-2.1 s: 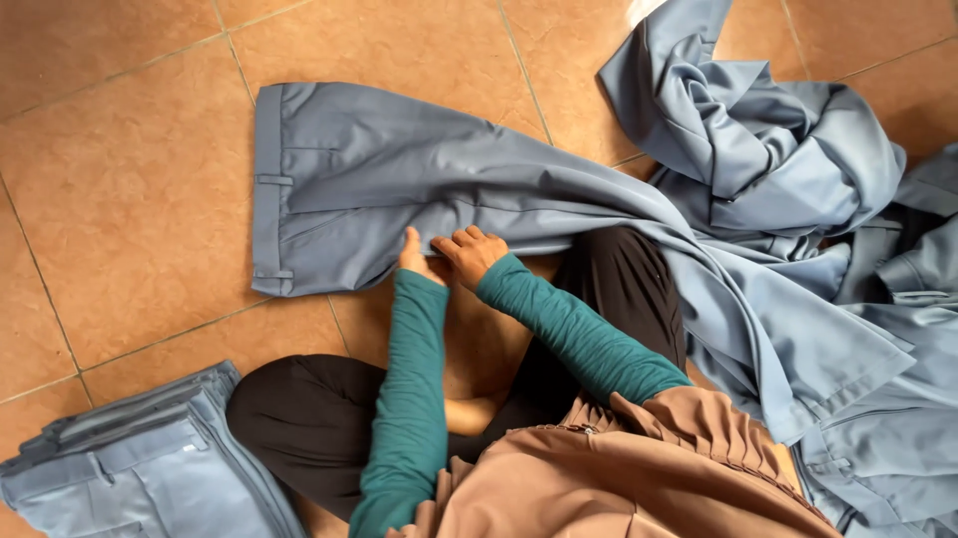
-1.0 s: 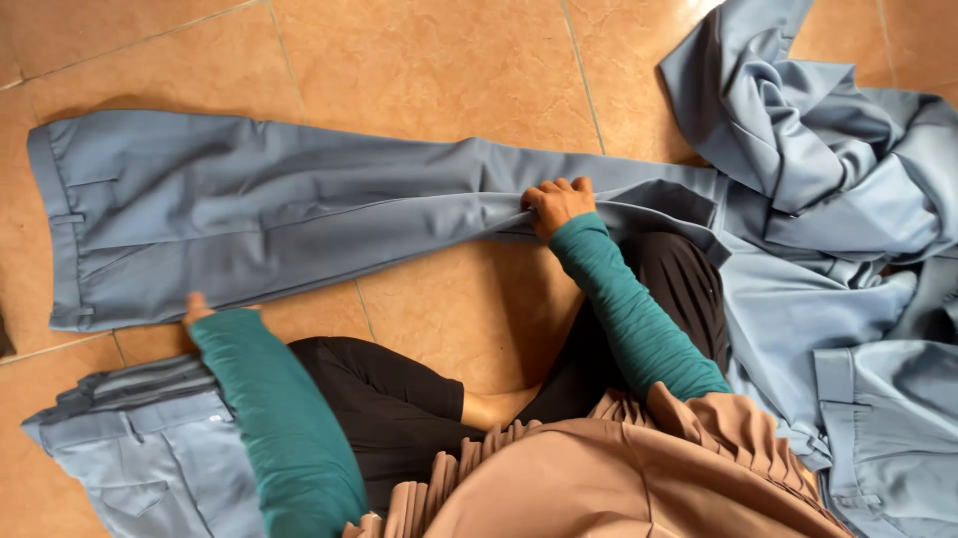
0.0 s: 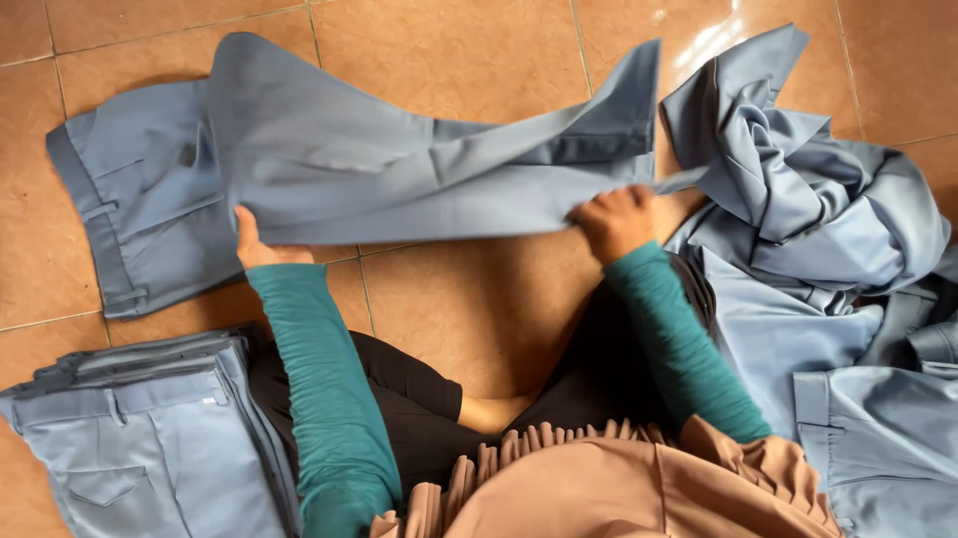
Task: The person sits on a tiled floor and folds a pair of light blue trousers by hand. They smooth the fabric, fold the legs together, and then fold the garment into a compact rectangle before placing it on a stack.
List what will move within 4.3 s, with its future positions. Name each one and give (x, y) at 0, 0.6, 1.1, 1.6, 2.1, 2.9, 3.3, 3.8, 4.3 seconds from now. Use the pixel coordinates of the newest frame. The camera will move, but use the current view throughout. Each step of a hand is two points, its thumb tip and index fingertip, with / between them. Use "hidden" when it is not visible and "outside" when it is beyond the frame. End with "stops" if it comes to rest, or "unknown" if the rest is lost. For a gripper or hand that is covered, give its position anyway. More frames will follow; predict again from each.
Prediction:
light blue trousers: (352, 172) (347, 192) (364, 182) (360, 192) (363, 197) (470, 170) (475, 173) (482, 167) (385, 183)
left hand: (234, 201)/(254, 198) (355, 250)/(332, 223) (368, 247)/(371, 246) (379, 278)/(384, 276) (407, 258)/(406, 235) (543, 253)/(541, 238) (533, 241)/(534, 244) (576, 255)/(579, 213) (564, 263)/(569, 253)
right hand: (582, 208)/(581, 218) (600, 137)/(631, 91) (652, 159)/(642, 148) (657, 203)/(635, 195) (612, 216)/(641, 204) (830, 68)/(835, 39) (828, 82)/(832, 61) (844, 38)/outside (459, 173)/(459, 141)

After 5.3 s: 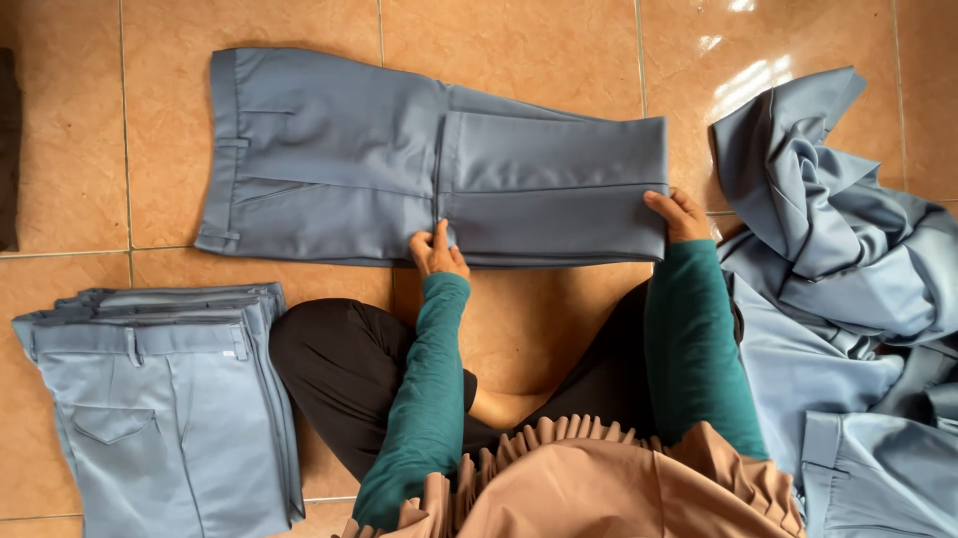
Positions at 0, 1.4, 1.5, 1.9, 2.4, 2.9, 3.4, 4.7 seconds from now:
light blue trousers: (434, 172) (514, 201) (514, 202) (506, 209) (509, 212) (455, 246) (489, 189) (483, 239)
left hand: (454, 248)/(444, 221) (430, 244)/(413, 234) (441, 243)/(422, 234) (424, 272)/(408, 259) (446, 271)/(405, 262) (404, 305)/(383, 296) (547, 217)/(537, 212) (431, 280)/(414, 259)
right hand: (646, 194)/(653, 198) (566, 250)/(552, 221) (556, 257)/(551, 221) (550, 274)/(545, 235) (524, 330)/(533, 263) (547, 306)/(513, 267) (526, 271)/(534, 245) (594, 158)/(603, 142)

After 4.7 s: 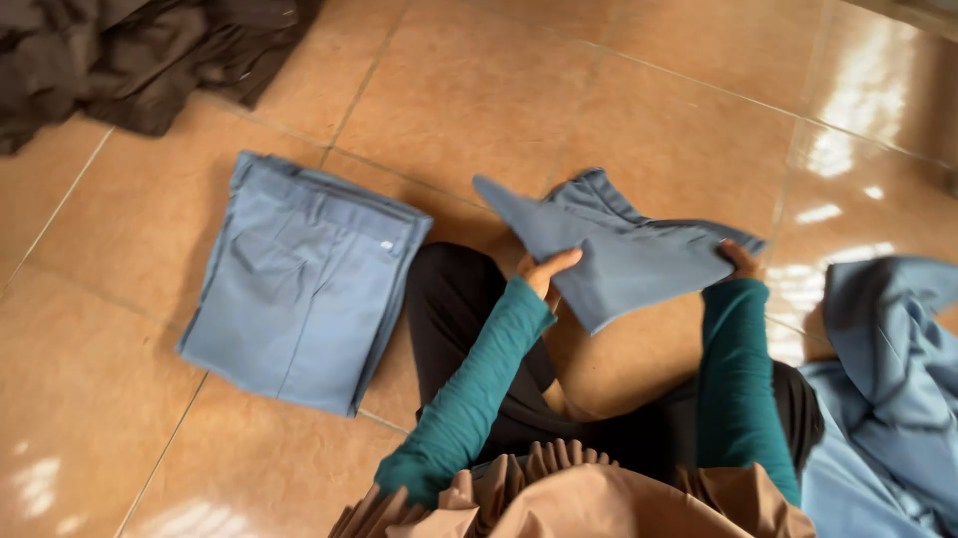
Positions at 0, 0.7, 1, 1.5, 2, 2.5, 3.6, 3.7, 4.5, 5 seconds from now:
light blue trousers: (617, 254) (317, 289) (320, 284) (316, 287) (306, 288) (352, 221) stops
left hand: (592, 249)/(570, 236) (297, 377)/(262, 372) (301, 371)/(263, 367) (275, 381)/(216, 386) (397, 241)/(378, 214) (434, 225)/(417, 194) (680, 297)/(681, 268) (698, 304)/(700, 274) outside (774, 510)/(780, 494)
right hand: (717, 242)/(728, 234) (393, 240)/(424, 210) (401, 239)/(426, 206) (405, 232)/(421, 200) (406, 239)/(401, 204) (441, 223)/(443, 189) (685, 294)/(711, 277) (705, 299)/(733, 283) outside outside

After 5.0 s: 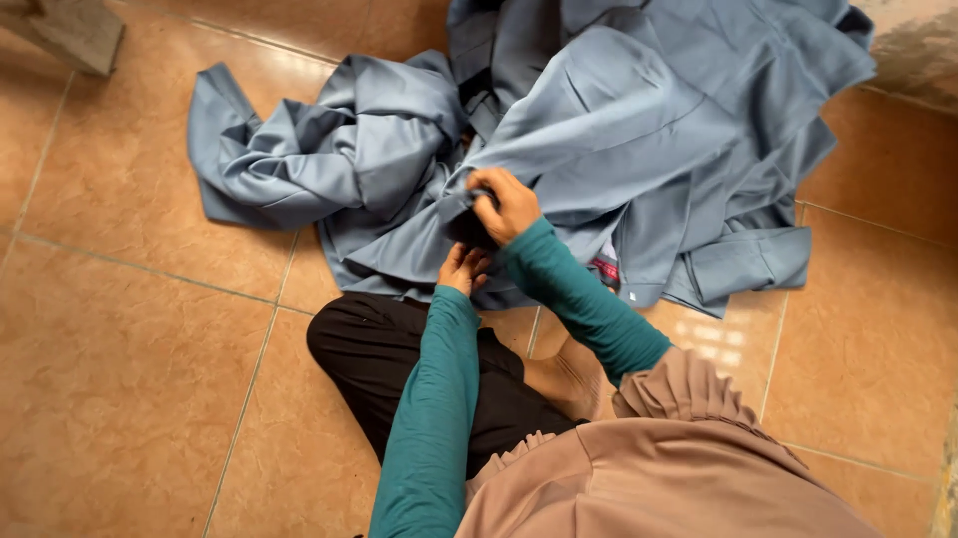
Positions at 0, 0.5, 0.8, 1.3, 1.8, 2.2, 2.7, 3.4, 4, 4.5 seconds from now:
light blue trousers: (614, 142) (517, 184) (461, 178) (439, 195) (338, 229) (359, 226) (325, 243) (335, 243) (319, 251) (249, 300)
left hand: (480, 251)/(468, 235) (404, 260)/(431, 256) (447, 266)/(427, 248) (349, 299)/(360, 303) (262, 333)/(289, 325) (287, 324)/(295, 324) (276, 292)/(277, 307) (216, 296)/(233, 302) (175, 311)/(190, 315) outside/(134, 530)

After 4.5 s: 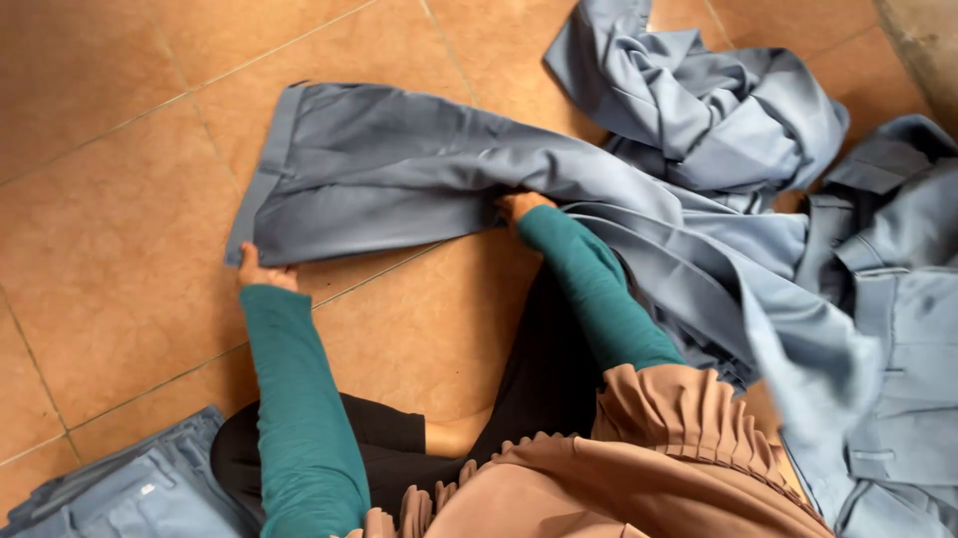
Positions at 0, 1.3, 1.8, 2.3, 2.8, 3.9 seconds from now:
light blue trousers: (539, 179) (411, 237) (397, 233) (285, 261) (287, 267) (304, 236)
left hand: (239, 231)/(262, 241) (403, 295)/(415, 302) (188, 303)/(216, 297) (187, 368)/(193, 377) (321, 302)/(302, 279) (336, 282)/(319, 262)
right hand: (500, 211)/(495, 202) (486, 287)/(460, 251) (485, 263)/(476, 253) (475, 245)/(459, 229) (440, 151)/(464, 139) (468, 117)/(470, 127)

